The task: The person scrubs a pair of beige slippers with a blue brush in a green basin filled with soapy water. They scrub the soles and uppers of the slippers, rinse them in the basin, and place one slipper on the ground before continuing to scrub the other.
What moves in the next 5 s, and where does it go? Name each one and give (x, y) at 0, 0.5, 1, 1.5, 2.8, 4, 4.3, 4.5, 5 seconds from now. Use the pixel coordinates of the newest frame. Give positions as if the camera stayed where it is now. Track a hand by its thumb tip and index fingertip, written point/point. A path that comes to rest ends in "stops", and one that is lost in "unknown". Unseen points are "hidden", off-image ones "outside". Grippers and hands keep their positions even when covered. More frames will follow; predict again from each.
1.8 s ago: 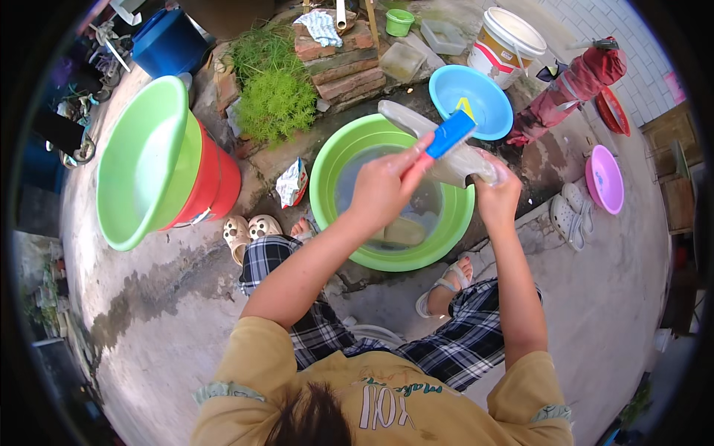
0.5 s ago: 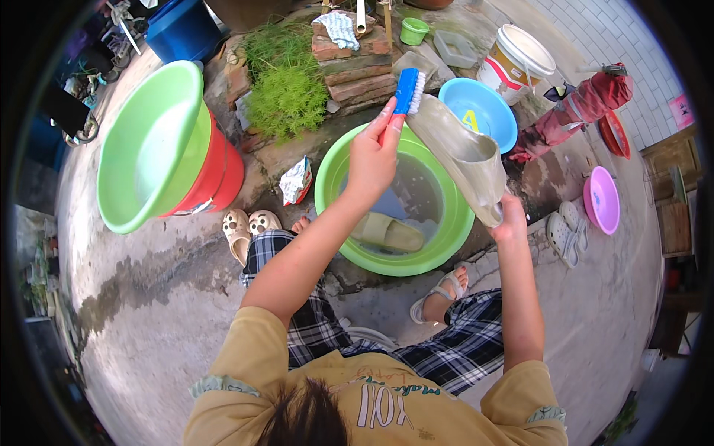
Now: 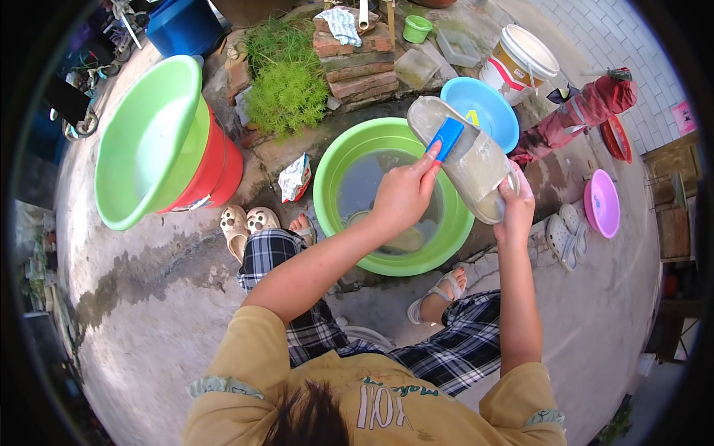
blue scrub brush with red handle: (444, 142) (427, 120) (421, 130) (377, 98) (440, 139) (462, 162) (451, 164) (451, 166) (428, 126)
beige slipper: (466, 159) (475, 161) (466, 163) (457, 165) (439, 214) (444, 211) (455, 205) (450, 207) (450, 192)
left hand: (436, 169)/(439, 145) (420, 144)/(419, 123) (422, 157)/(408, 125) (385, 125)/(390, 119) (424, 164)/(440, 124) (436, 183)/(455, 154) (423, 179)/(447, 158) (419, 180)/(447, 164) (408, 151)/(422, 126)
right hand: (501, 178)/(505, 160) (512, 174)/(515, 161) (499, 176)/(506, 159) (500, 180)/(503, 163) (448, 174)/(456, 155) (463, 174)/(468, 153) (477, 170)/(481, 149) (468, 175)/(473, 151) (456, 181)/(468, 159)

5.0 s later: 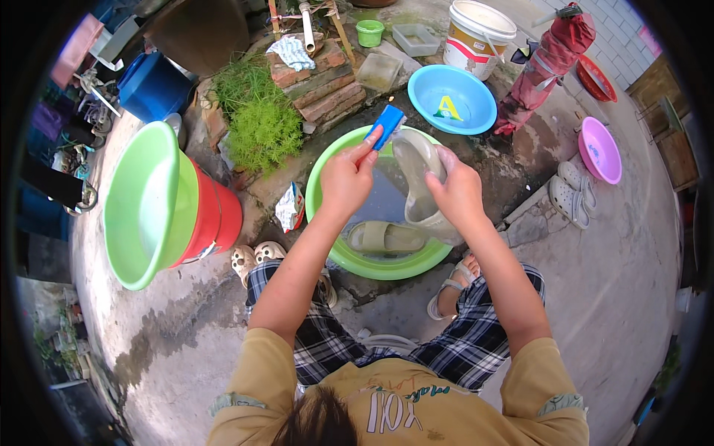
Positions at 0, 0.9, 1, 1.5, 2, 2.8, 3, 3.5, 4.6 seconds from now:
blue scrub brush with red handle: (384, 129) (415, 145) (386, 127) (399, 137) (428, 161) (407, 142) (423, 164) (413, 146) (431, 160)
beige slipper: (424, 186) (428, 186) (425, 181) (433, 184) (431, 198) (419, 196) (440, 184) (429, 181) (441, 184)
left hand: (372, 159)/(378, 131) (400, 177)/(410, 149) (384, 158)/(388, 128) (395, 166)/(401, 137) (408, 183)/(420, 157) (404, 175)/(412, 149) (409, 191)/(423, 169) (401, 173)/(413, 149) (423, 185)/(430, 157)
right hand: (426, 175)/(433, 149) (432, 173)/(433, 149) (430, 170)/(432, 147) (429, 175)/(431, 154) (427, 174)/(435, 159) (440, 152)/(438, 138) (453, 136)/(452, 133) (447, 137)/(446, 128) (455, 143)/(461, 123)

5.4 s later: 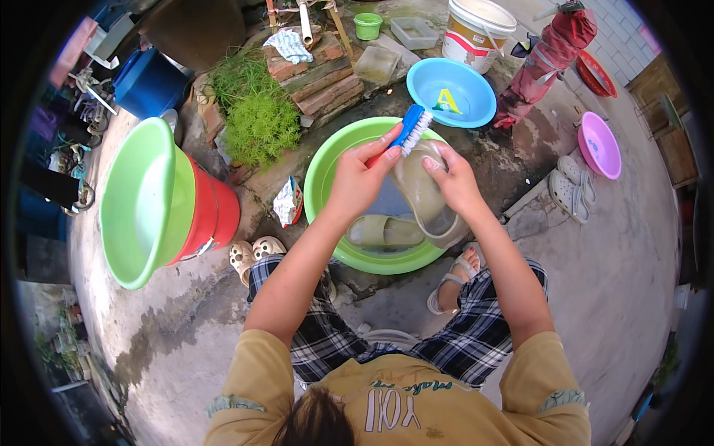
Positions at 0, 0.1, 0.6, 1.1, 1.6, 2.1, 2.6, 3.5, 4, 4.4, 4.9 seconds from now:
blue scrub brush with red handle: (409, 132) (407, 137) (421, 142) (411, 142) (413, 155) (311, 105) (330, 106) (440, 150) (414, 129) (386, 122) (361, 140)
beige slipper: (425, 193) (448, 178) (437, 189) (431, 197) (435, 198) (407, 144) (426, 132) (406, 157) (417, 162) (414, 154) (391, 152)
left hand: (398, 153)/(397, 128) (397, 157)/(399, 131) (410, 170)/(409, 141) (405, 171)/(403, 144) (402, 174)/(405, 149) (345, 128)/(335, 135) (333, 124)/(326, 113) (424, 175)/(426, 144) (413, 158)/(414, 130) (382, 136)/(378, 134) (378, 157)/(385, 160)
right hand: (422, 161)/(424, 144) (445, 142)/(446, 127) (454, 132)/(443, 126) (444, 142)/(438, 136) (418, 176)/(420, 156) (462, 141)/(467, 116) (469, 146)/(467, 132) (433, 165)/(428, 152) (428, 160)/(429, 154) (436, 140)/(438, 141) (377, 201)/(411, 139)

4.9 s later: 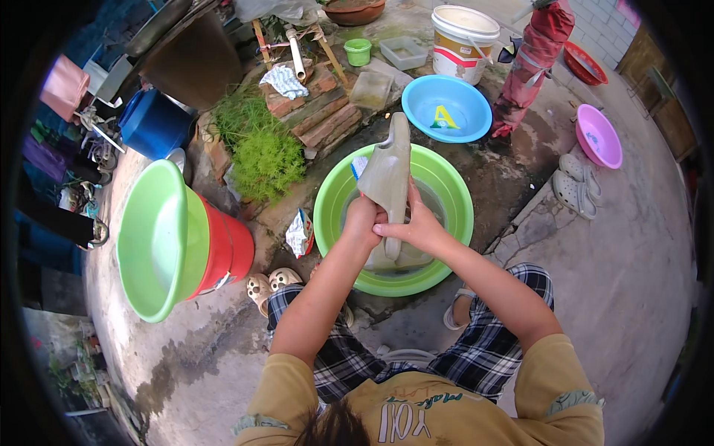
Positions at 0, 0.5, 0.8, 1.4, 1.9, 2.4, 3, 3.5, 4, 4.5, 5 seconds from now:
blue scrub brush with red handle: (359, 169) (372, 144) (378, 147) (418, 179) (345, 135) (363, 147) (360, 142) (374, 135) (375, 144) (392, 179) (437, 186)
beige slipper: (388, 178) (404, 189) (407, 191) (403, 182) (413, 187) (416, 195) (424, 172) (399, 181) (400, 187) (405, 179) (437, 154)
left hand: (377, 184)/(384, 186) (368, 166)/(364, 144) (374, 168)/(368, 145) (409, 203)/(414, 176) (343, 155)/(339, 136) (359, 172)/(359, 143) (358, 168)/(353, 143) (389, 177)/(381, 164) (398, 192)/(392, 182) (405, 210)/(382, 177) (426, 208)/(426, 186)
right hand: (378, 228)/(405, 164) (418, 219)/(408, 177) (426, 220)/(412, 180) (436, 220)/(423, 190) (458, 218)/(412, 205) (454, 210)/(410, 206) (461, 153)/(414, 175) (415, 174)/(400, 183) (411, 184)/(396, 194) (416, 176)/(408, 176) (458, 143)/(428, 145)

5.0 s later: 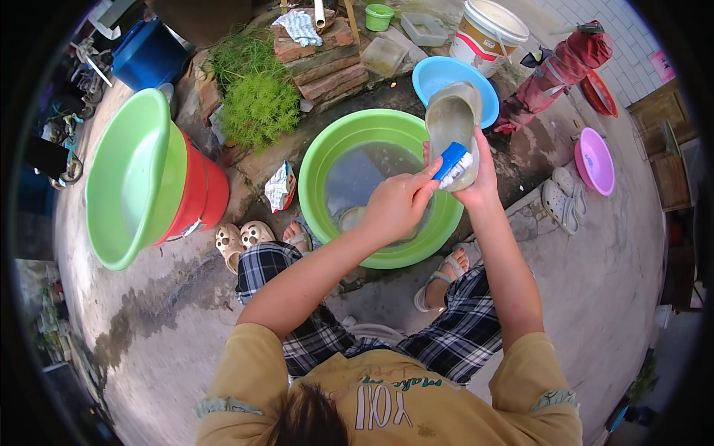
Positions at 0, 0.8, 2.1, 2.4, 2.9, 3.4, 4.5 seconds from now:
blue scrub brush with red handle: (450, 165) (330, 119) (333, 150) (369, 162) (360, 170) (383, 157) (386, 166)
beige slipper: (453, 134) (403, 173) (380, 180) (410, 188) (401, 191) (407, 184) (404, 190)
left hand: (434, 185)/(437, 162) (326, 135)/(320, 122) (329, 167)/(323, 154) (364, 180)/(351, 157) (352, 181)/(347, 171) (379, 168)/(380, 159) (379, 177)/(382, 166)
right hand: (477, 128)/(445, 122) (412, 197)/(414, 168) (395, 208)/(391, 178) (414, 190)/(410, 185) (413, 192)/(417, 188) (412, 191)/(419, 183) (411, 189)/(410, 189)

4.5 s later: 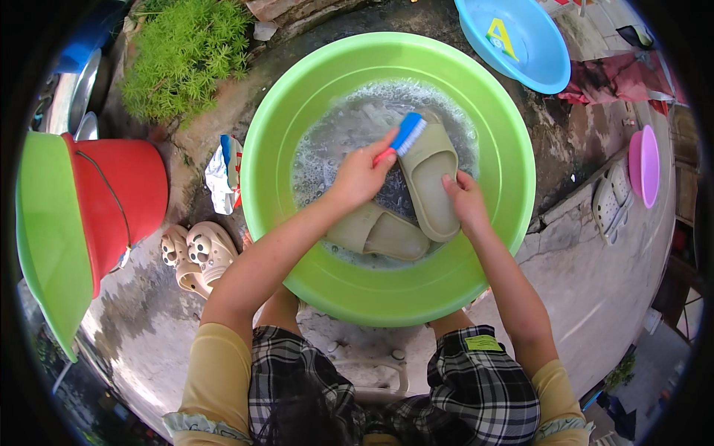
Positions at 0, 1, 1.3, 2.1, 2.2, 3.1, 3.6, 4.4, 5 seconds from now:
blue scrub brush with red handle: (405, 136) (402, 102) (350, 120) (407, 155) (360, 123) (403, 106) (347, 114) (443, 155) (441, 158)
beige slipper: (430, 175) (427, 174) (448, 149) (492, 121) (483, 124) (435, 164) (447, 192) (430, 206) (431, 204)
left hand: (391, 157)/(397, 135) (382, 121)/(394, 97) (343, 135)/(339, 113) (384, 174)/(406, 144) (352, 147)/(355, 120) (417, 139)/(407, 142) (359, 135)/(349, 120) (417, 174)/(436, 154) (416, 175)/(440, 159)
right hand: (442, 176)/(439, 173) (447, 182)/(451, 164) (461, 173)/(465, 153) (475, 157)/(498, 130) (467, 159)/(491, 131) (457, 185)/(465, 143) (457, 174)/(458, 157) (427, 177)/(430, 169) (429, 176)/(434, 166)

